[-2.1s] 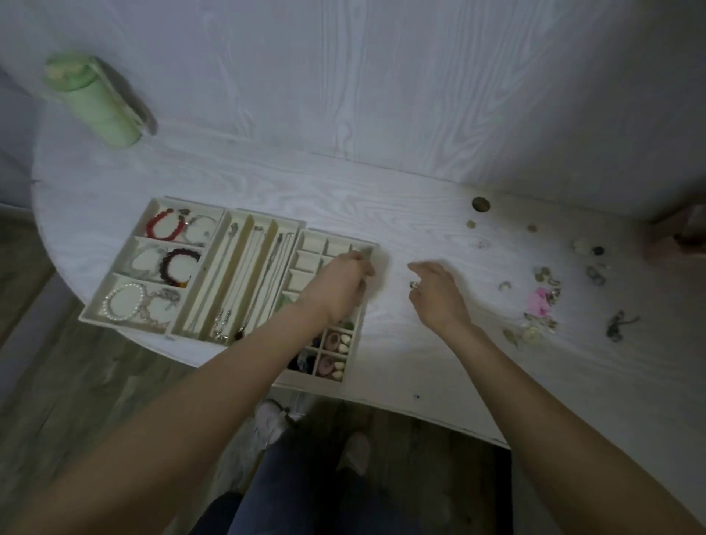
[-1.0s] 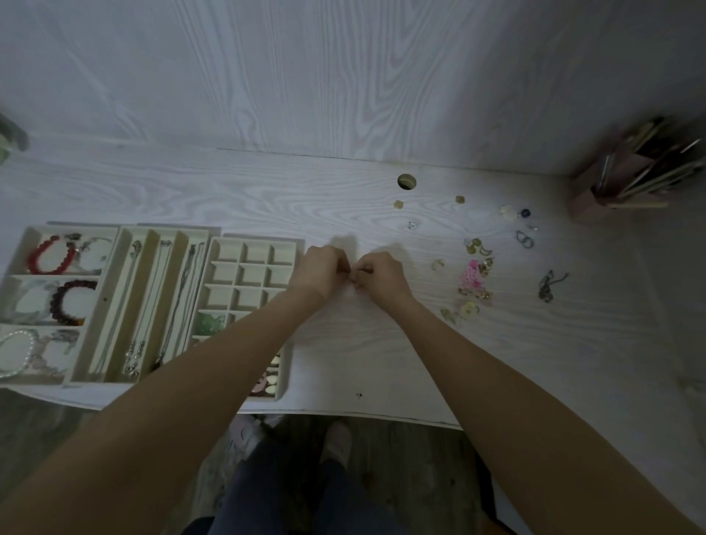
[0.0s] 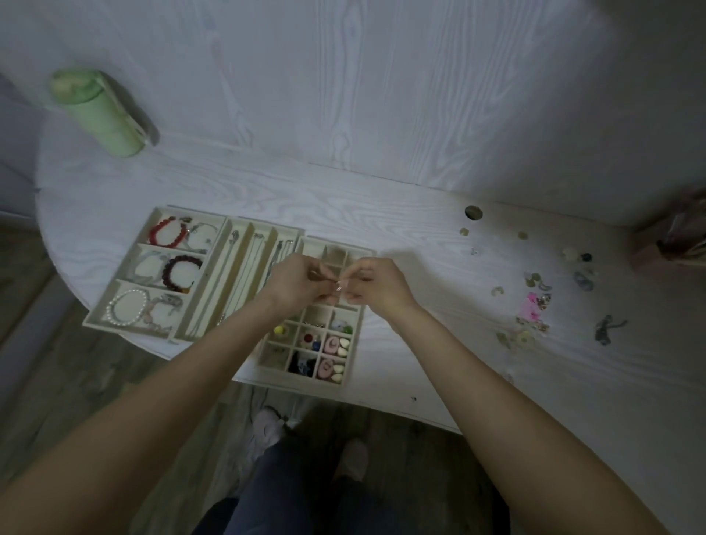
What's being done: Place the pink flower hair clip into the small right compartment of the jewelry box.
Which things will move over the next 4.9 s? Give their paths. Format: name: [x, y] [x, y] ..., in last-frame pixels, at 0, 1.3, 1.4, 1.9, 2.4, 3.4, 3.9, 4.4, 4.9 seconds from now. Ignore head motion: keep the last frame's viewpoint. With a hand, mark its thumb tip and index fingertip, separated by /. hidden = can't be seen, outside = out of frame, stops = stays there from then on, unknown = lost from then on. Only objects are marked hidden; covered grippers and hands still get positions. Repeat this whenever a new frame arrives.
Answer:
small silver earring: [339, 287] hidden hidden [309, 318] stops
left hand: [337, 289]/[339, 287] [262, 308]/[285, 280] [263, 307]/[286, 279] [264, 307]/[288, 278] [265, 307]/[289, 276] [264, 303]/[289, 278] [264, 301]/[289, 277] [265, 303]/[288, 279] [308, 299]/[321, 280]
right hand: [342, 285]/[341, 283] [328, 309]/[315, 313] [329, 309]/[315, 313] [327, 329]/[317, 330] [315, 307]/[313, 309] [324, 316]/[320, 315] [317, 304]/[314, 310] [328, 312]/[322, 318] [348, 296]/[351, 301]

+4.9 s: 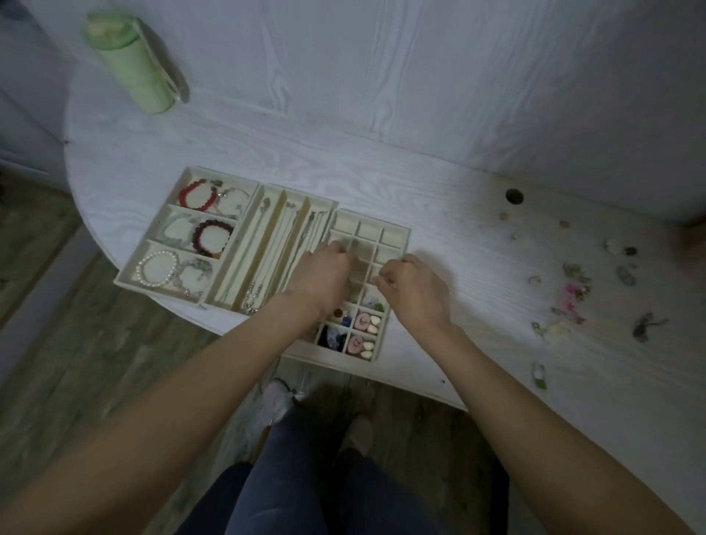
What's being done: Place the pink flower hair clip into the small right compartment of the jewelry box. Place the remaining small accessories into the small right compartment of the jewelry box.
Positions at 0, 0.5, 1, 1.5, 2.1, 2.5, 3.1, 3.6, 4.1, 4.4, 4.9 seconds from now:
white and green flower accessory: [538, 375] [533, 368] [527, 361] [480, 315] [372, 290] [371, 296] stops
left hand: [338, 274]/[351, 255] [492, 320]/[498, 300] [517, 356]/[527, 350] [478, 316]/[478, 317] [362, 283]/[365, 284] [354, 286]/[361, 290] [348, 288]/[367, 274] [341, 297]/[369, 284] [338, 301]/[367, 287] [341, 297]/[375, 283] [347, 299]/[373, 287]
right hand: [379, 273]/[381, 278] [545, 356]/[544, 326] [525, 364]/[531, 365] [478, 327]/[488, 324] [381, 295]/[382, 289] [382, 293]/[382, 293] [380, 295]/[385, 297] [382, 295]/[387, 287] [383, 297]/[380, 292] [397, 286]/[388, 284] [396, 298]/[382, 287]

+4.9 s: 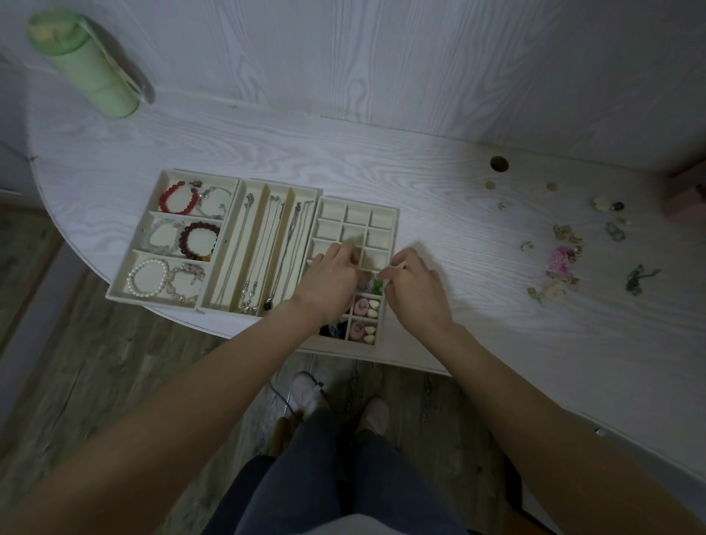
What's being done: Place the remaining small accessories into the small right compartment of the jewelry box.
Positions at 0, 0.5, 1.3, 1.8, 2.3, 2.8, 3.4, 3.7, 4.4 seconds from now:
yellow flower earring: [554, 291] [554, 291] [560, 294] [565, 276] [413, 244] [322, 284] [316, 297] [318, 297] [310, 295]
left hand: [347, 286]/[371, 271] [393, 261]/[404, 258] [547, 298]/[556, 282] [564, 276]/[566, 275] [405, 253]/[408, 251] [275, 277]/[304, 264] [285, 297]/[304, 281] [287, 295]/[308, 278] [303, 286]/[309, 277]
right hand: [396, 280]/[381, 270] [440, 267]/[425, 257] [563, 296]/[558, 286] [551, 282]/[565, 276] [401, 250]/[408, 241] [313, 291]/[316, 284] [320, 299]/[314, 300] [325, 295]/[315, 294] [316, 295]/[312, 295]

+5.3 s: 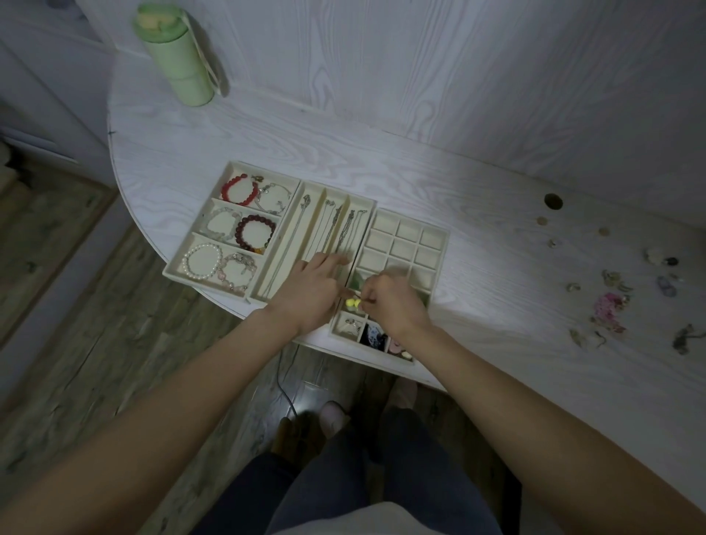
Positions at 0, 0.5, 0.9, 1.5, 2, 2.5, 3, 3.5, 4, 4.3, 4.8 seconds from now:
dark chain necklace: [684, 339] [684, 339] [684, 339] [684, 339] [689, 338] [689, 284] [480, 212] [367, 188] [311, 196] [277, 229] [258, 244]
left hand: [336, 298]/[356, 288] [353, 291]/[367, 277] [488, 278]/[495, 275] [685, 325]/[680, 317] [688, 334]/[674, 327] [685, 270]/[690, 263] [463, 201]/[469, 209] [322, 119]/[320, 142] [261, 123]/[266, 135] [257, 161]/[270, 155] [246, 188]/[255, 184]
right hand: [359, 303]/[360, 304] [382, 282]/[377, 288] [519, 290]/[507, 295] outside/[701, 333] [695, 340]/[682, 337] [687, 252]/[679, 268] [476, 200]/[483, 209] [374, 183]/[359, 197] [359, 214]/[357, 220] [319, 223]/[317, 227] [271, 284]/[269, 283]

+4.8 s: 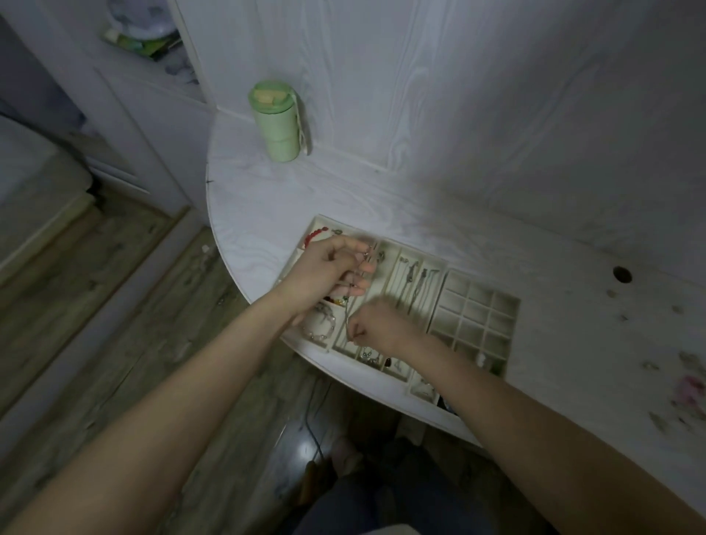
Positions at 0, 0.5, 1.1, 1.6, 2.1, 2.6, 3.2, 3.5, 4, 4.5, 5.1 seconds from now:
dark chain necklace: [352, 301] [363, 291] [368, 304] [371, 296] [390, 288] [379, 289] [372, 295] [371, 303] [371, 302] [371, 301] [366, 307]
left hand: [360, 255]/[371, 253] [377, 265]/[387, 262] [386, 273]/[396, 269] [383, 273]/[395, 267] [391, 263]/[403, 254] [379, 269]/[382, 254] [376, 275]/[382, 269] [379, 274]/[385, 267] [378, 276]/[388, 263] [359, 267]/[372, 266] [358, 338]/[355, 334]
right hand: [353, 336]/[348, 335] [362, 315]/[356, 317] [349, 340]/[346, 344] [371, 330]/[361, 323] [397, 266]/[394, 252] [389, 255]/[392, 254] [393, 250]/[393, 257] [403, 244]/[401, 248] [406, 246]/[400, 253] [399, 257]/[394, 273] [379, 309]/[366, 309]

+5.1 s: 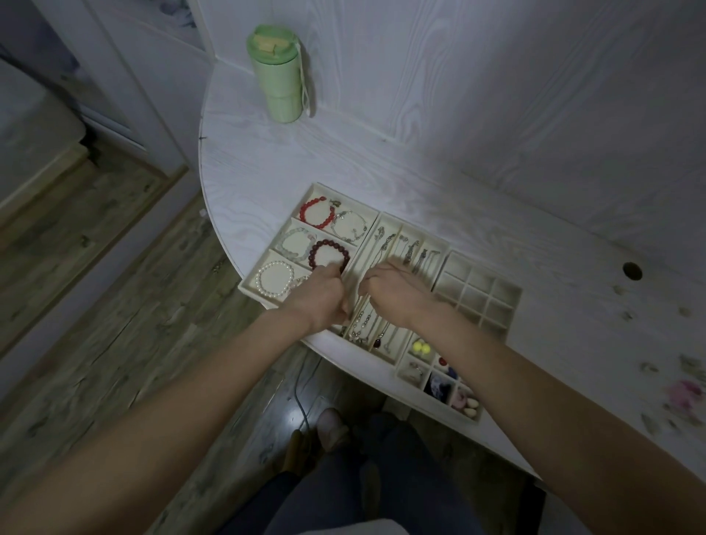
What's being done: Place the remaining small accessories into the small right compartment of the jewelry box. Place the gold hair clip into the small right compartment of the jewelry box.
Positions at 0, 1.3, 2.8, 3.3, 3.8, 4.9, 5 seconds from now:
pink flower hair clip: [684, 395] [684, 395] [684, 395] [684, 395] [684, 395] [692, 393] [699, 388]
left hand: [348, 316]/[345, 312] [347, 321]/[339, 299] [333, 313]/[341, 307] [404, 264]/[407, 259] [624, 333]/[615, 324] [699, 382]/[683, 381] [705, 379]/[695, 379]
right hand: [373, 288]/[359, 287] [372, 285]/[356, 286] [386, 275]/[369, 267] [449, 269]/[431, 260] [667, 371]/[653, 347] [699, 402]/[690, 396] [698, 404]/[687, 387]

